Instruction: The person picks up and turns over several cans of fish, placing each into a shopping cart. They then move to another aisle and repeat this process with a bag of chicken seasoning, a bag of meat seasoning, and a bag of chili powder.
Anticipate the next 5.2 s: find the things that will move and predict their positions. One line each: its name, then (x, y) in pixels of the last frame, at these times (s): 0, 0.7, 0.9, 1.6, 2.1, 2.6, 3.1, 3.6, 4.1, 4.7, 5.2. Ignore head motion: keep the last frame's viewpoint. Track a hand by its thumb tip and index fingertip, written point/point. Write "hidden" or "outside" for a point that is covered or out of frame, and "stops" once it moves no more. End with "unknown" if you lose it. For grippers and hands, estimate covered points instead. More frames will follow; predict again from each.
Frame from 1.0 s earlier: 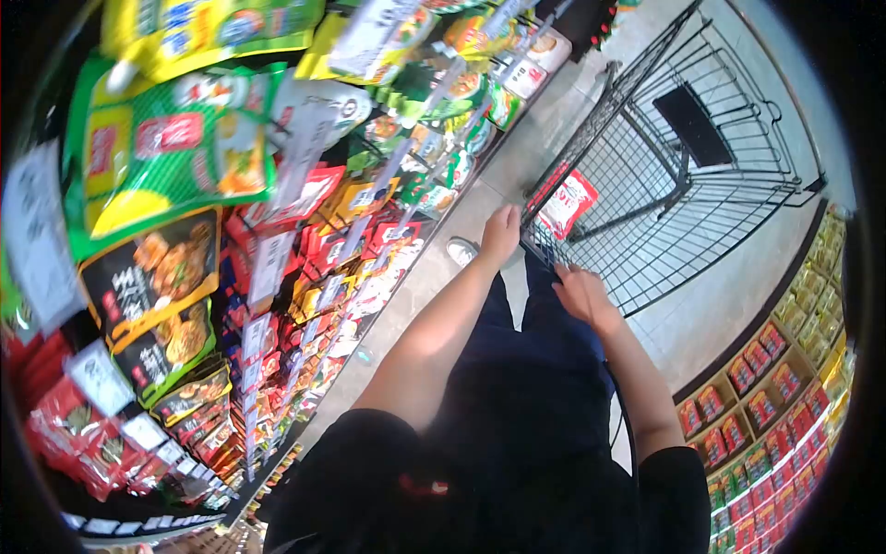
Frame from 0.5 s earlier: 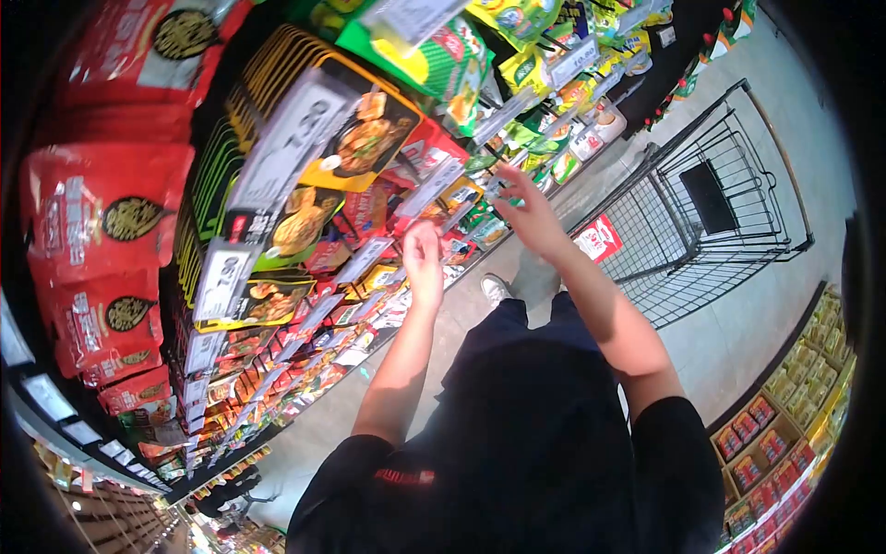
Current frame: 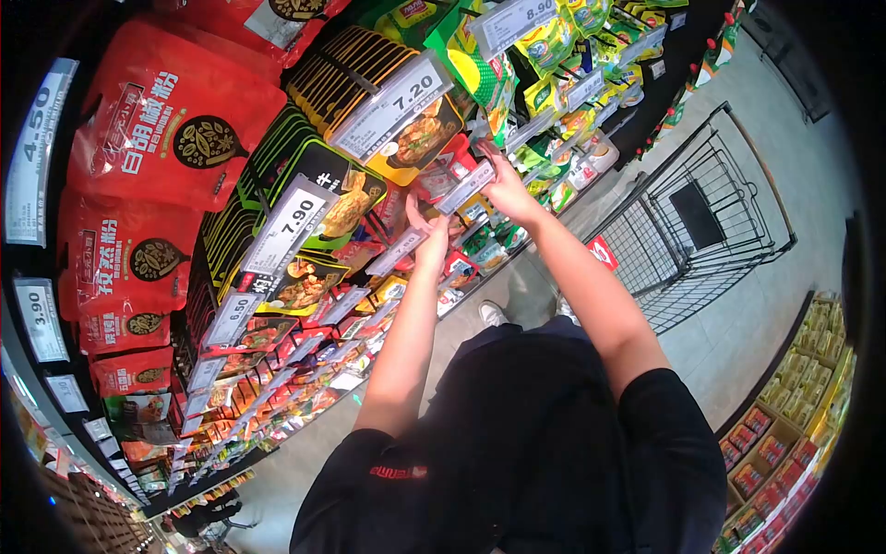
red and white seasoning packet: (450, 176) (501, 244) (527, 266) (546, 265) (489, 244) (496, 244) (589, 257) (619, 272) (593, 265) stops
left hand: (448, 206)/(411, 193) (484, 257)/(482, 246) (505, 272)/(508, 259) (507, 249)/(522, 250) (512, 247)/(541, 267) (504, 238)/(536, 261) (572, 270)/(570, 245) (602, 295)/(602, 290) (589, 301)/(588, 297) (535, 311)/(538, 309) (387, 252)/(372, 243)
right hand: (467, 183)/(477, 143) (518, 234)/(521, 227) (542, 253)/(543, 245) (565, 238)/(558, 233) (588, 237)/(560, 241) (592, 239)/(565, 245) (604, 277)/(626, 250) (617, 277)/(636, 278) (590, 276)/(599, 279) (606, 280)/(603, 284) (466, 299)/(461, 290)

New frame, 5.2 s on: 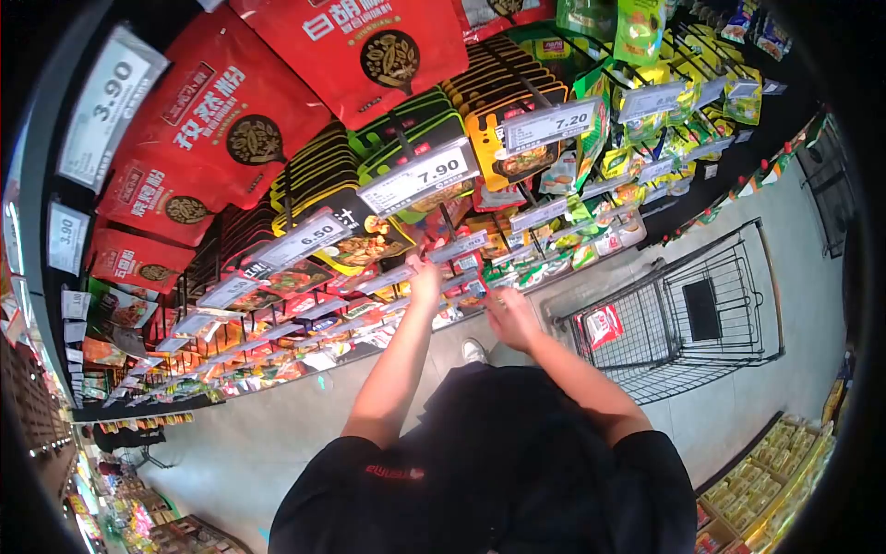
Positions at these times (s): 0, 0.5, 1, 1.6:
red and blue chili powder bag: (440, 235) (456, 259) (507, 296) (538, 295)
left hand: (435, 247)/(422, 234) (425, 259)/(431, 260) (465, 279)/(478, 279) (498, 272)/(526, 270)
right hand: (493, 315)/(491, 305) (510, 305)/(510, 297) (527, 307)/(519, 300) (562, 307)/(551, 304)

